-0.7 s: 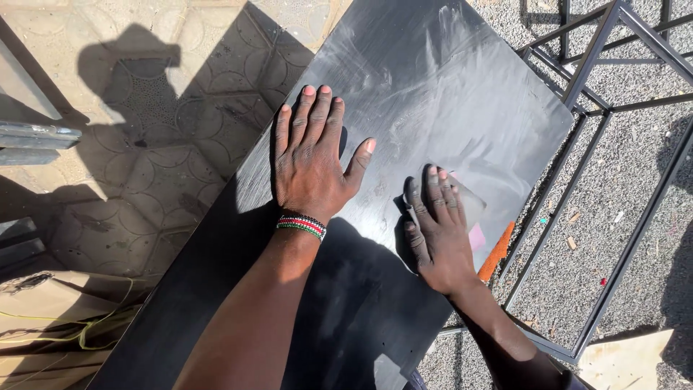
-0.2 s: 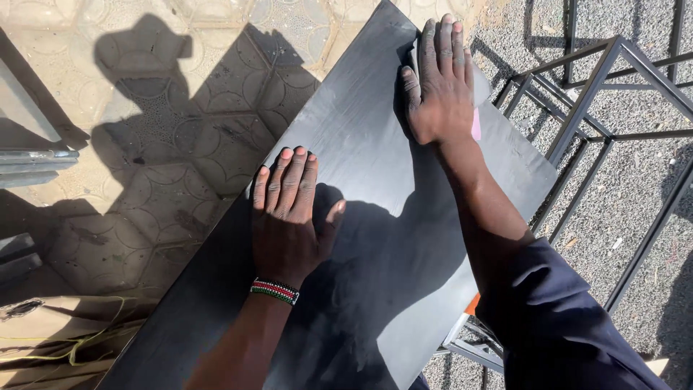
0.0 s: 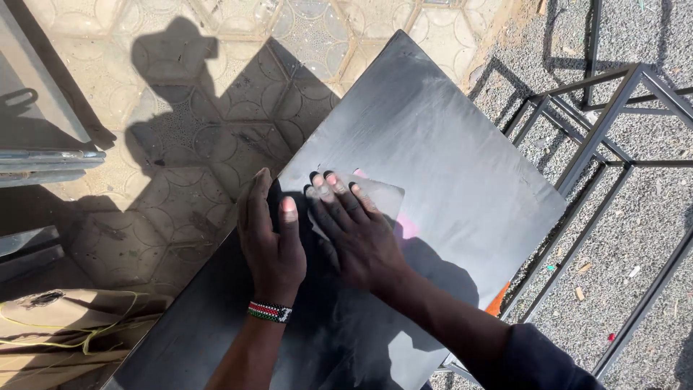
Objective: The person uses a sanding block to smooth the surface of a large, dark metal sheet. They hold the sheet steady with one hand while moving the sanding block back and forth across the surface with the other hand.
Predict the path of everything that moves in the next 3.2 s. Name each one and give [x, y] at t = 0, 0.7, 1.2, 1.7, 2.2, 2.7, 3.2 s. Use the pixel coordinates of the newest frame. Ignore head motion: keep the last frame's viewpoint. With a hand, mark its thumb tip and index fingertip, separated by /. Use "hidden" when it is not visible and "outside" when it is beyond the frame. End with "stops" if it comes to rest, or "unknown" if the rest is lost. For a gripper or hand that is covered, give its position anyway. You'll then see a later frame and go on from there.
grey and pink sanding pad: [366, 206] [403, 114] [329, 198] [335, 186] [428, 67] [413, 108] [547, 248]
left hand: [286, 202]/[267, 172] [273, 166]/[273, 166] [243, 166]/[258, 159] [269, 162]/[264, 161] [281, 168]/[266, 171] [275, 166]/[263, 178] [284, 171]/[265, 170]
right hand: [317, 241]/[308, 195] [353, 119]/[359, 70] [283, 237]/[268, 189] [288, 224]/[286, 174] [413, 80]/[429, 59] [369, 114]/[392, 66] [536, 254]/[561, 232]

